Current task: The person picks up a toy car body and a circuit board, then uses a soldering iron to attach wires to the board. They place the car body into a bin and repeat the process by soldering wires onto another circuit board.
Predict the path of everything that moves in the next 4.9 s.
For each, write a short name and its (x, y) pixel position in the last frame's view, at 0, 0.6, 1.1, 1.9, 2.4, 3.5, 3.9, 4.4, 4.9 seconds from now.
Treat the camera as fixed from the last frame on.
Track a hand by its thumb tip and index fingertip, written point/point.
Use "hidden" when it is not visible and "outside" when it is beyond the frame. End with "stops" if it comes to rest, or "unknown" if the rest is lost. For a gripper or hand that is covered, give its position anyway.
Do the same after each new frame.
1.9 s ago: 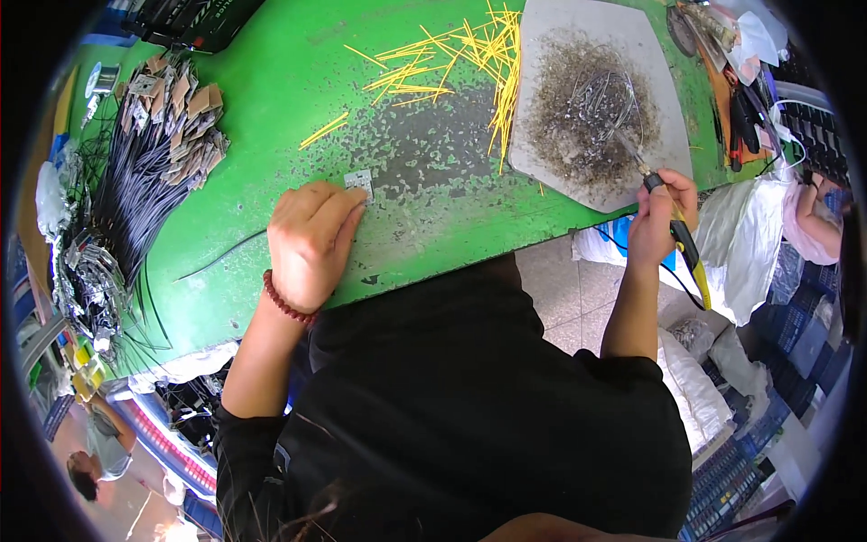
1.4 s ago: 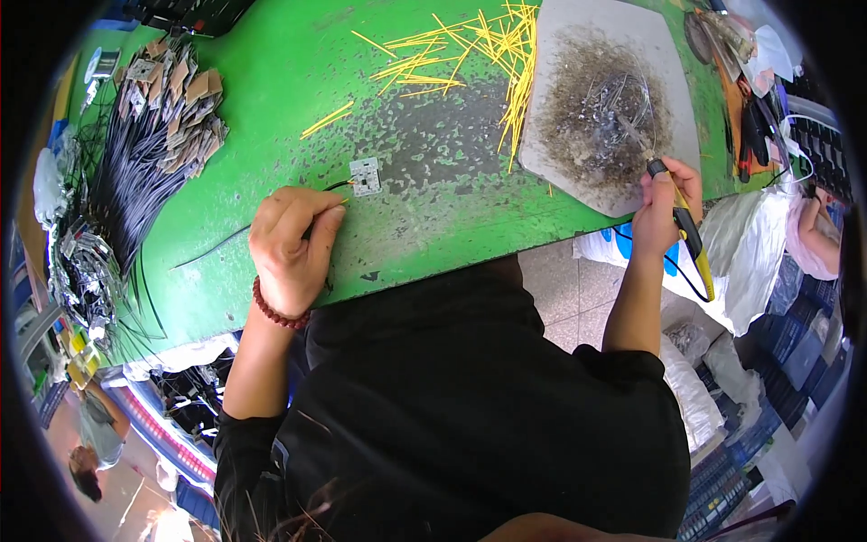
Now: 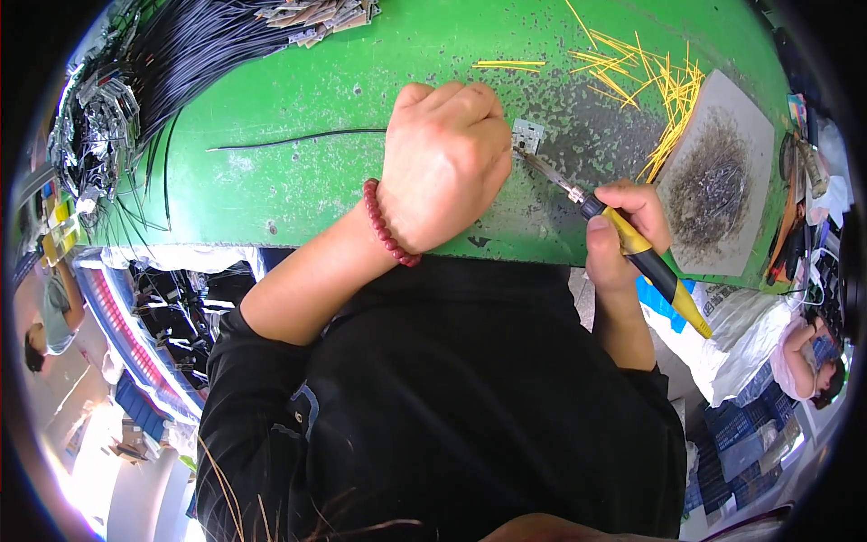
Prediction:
yellow and black soldering iron: (633, 244) (653, 257) (654, 253) (634, 251) (638, 251) (602, 187) (588, 184) (723, 278) (821, 147)
short yellow wire: hidden (529, 64) (517, 61) hidden hidden (480, 154) stops
left hand: (495, 147)/(490, 150) (507, 78)/(502, 67) (502, 65)/(492, 59) (496, 150)/(492, 152) (499, 145)/(495, 148) (146, 89)/(131, 99) (130, 105)/(125, 111) unknown
right hand: (590, 219)/(605, 193) (624, 235)/(636, 209) (625, 230)/(638, 205) (600, 228)/(611, 202) (605, 229)/(623, 198) (568, 148)/(576, 116) (556, 149)/(562, 111) (701, 225)/(721, 183) unknown

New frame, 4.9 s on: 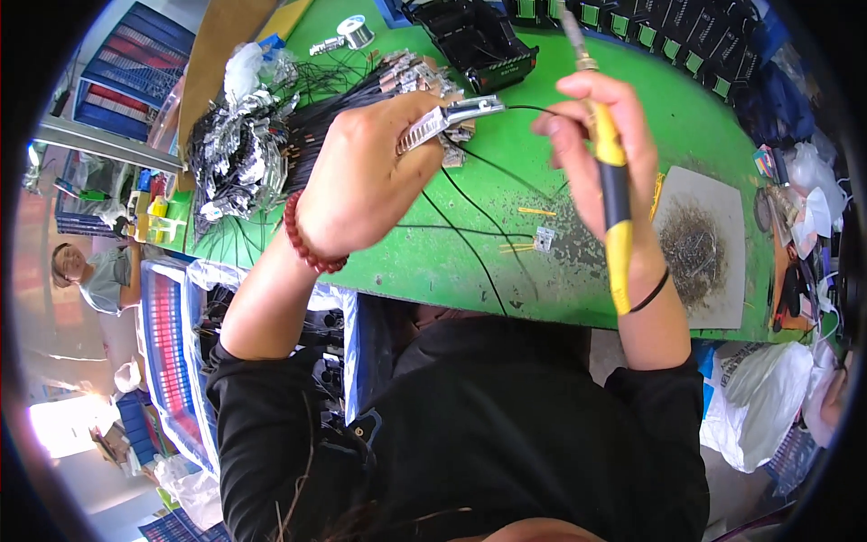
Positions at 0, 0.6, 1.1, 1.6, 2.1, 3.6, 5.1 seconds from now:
yellow and black soldering iron: (610, 156) (582, 244) (561, 253) (610, 274) (606, 286) (667, 318) (644, 294)
metal strips with black wires: (444, 119) (390, 81) (372, 189) (382, 206) stops
left hand: (414, 137)/(444, 118) (393, 107)/(423, 108) (371, 195)/(364, 163) (527, 256)/(526, 254) (521, 273)/(521, 269) (537, 244)/(535, 242) (538, 238)/(532, 240)
right hand: (550, 118)/(558, 86) (536, 217)/(540, 193) (541, 232)/(535, 214) (574, 261)/(583, 237) (566, 273)/(578, 246) (668, 312)/(659, 275) (619, 280)/(628, 272)

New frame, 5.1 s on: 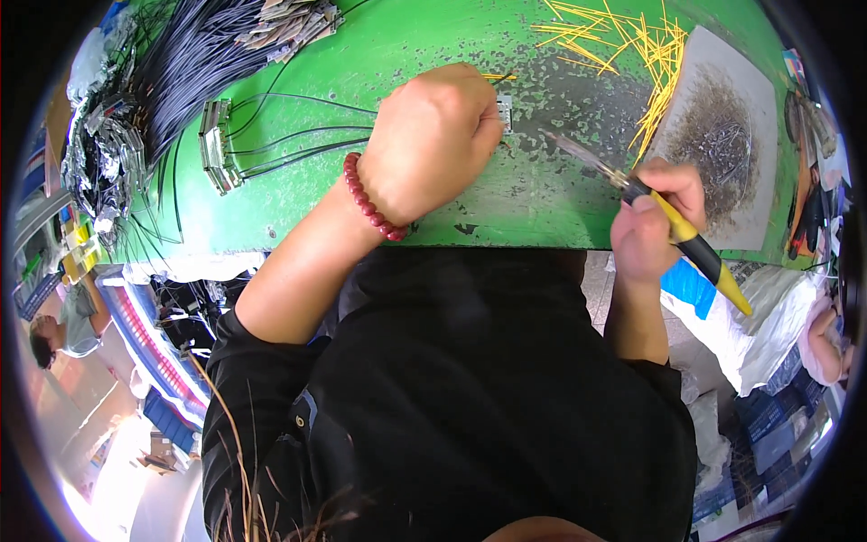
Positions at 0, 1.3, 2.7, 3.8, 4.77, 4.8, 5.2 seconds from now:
yellow and black soldering iron: (672, 222) (651, 205) (647, 191) (645, 214) (641, 207) (641, 206) (653, 213)
right hand: (634, 194)/(646, 179) (599, 177)/(614, 160) (624, 163)/(630, 117) (599, 175)/(613, 165) (597, 178)/(607, 164) (597, 177)/(608, 165) (616, 180)/(626, 167)

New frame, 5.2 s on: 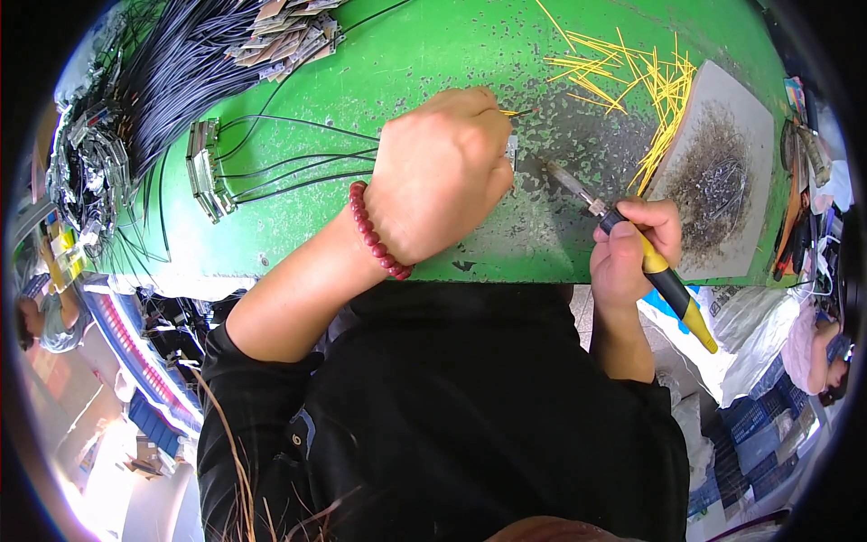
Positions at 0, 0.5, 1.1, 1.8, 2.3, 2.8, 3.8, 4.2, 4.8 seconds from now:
yellow and black soldering iron: (648, 256) (646, 241) (659, 209) (629, 217) (628, 227) (609, 209) (647, 248) (644, 244) (651, 245)
left hand: (491, 150)/(486, 151) (495, 156)/(482, 149) (495, 163)/(495, 150) (516, 157)/(504, 155) (509, 172)/(501, 168) (506, 183)/(500, 178) (491, 147)/(487, 152) stops
right hand: (614, 223)/(625, 209) (610, 210)/(640, 185) (603, 145)/(633, 103) (558, 173)/(598, 136) (559, 183)/(597, 142) (533, 171)/(567, 121) (607, 222)/(616, 201) (604, 215)/(616, 199) (615, 212)/(624, 201)

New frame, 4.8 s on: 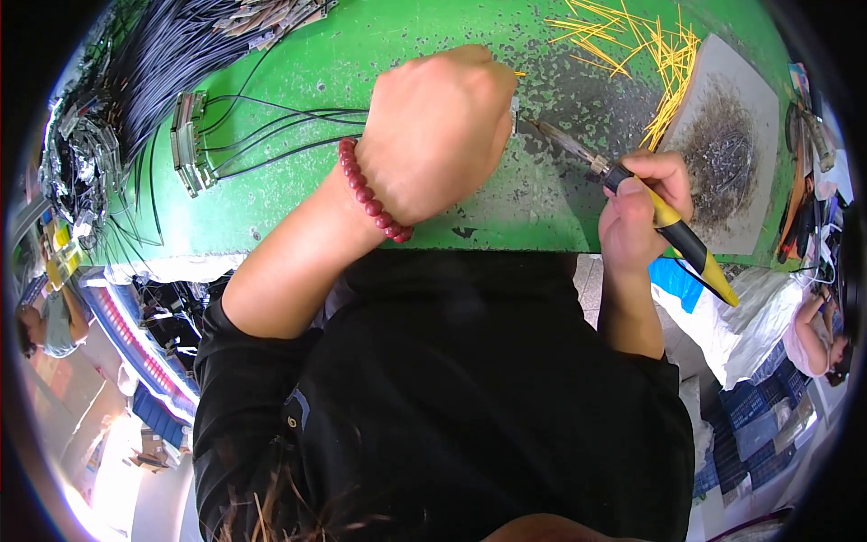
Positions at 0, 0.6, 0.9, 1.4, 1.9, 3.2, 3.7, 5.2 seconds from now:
left hand: (493, 106)/(483, 107) (493, 104)/(482, 105) (492, 105)/(481, 106) (491, 105)/(483, 107) (491, 108)/(485, 108) (495, 104)/(481, 106) (496, 102)/(483, 106) (471, 151)/(507, 125)
right hand: (621, 178)/(630, 166) (605, 172)/(618, 160) (629, 179)/(634, 166) (604, 180)/(614, 166) (627, 190)/(632, 176) (612, 175)/(623, 162) (629, 175)/(636, 164) (627, 178)/(629, 162)

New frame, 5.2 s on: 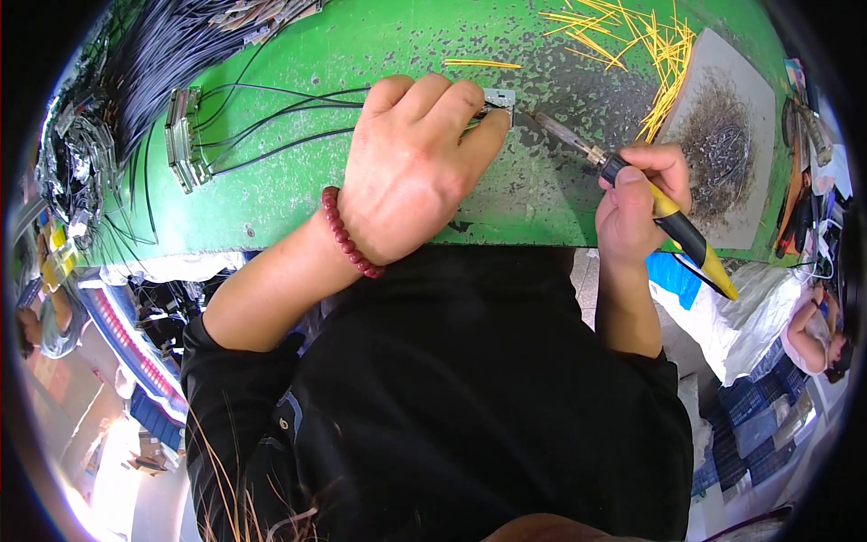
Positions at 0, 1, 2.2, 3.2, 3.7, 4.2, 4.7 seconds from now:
left hand: (466, 143)/(502, 117) (471, 139)/(501, 117) (469, 139)/(500, 118) (453, 155)/(477, 128) (472, 147)/(498, 120) (476, 152)/(507, 121) (476, 151)/(507, 121)
right hand: (624, 169)/(625, 153) (622, 167)/(629, 160) (618, 168)/(628, 162) (612, 153)/(627, 132) (622, 165)/(626, 146) (615, 176)/(615, 159) (633, 172)/(636, 161)

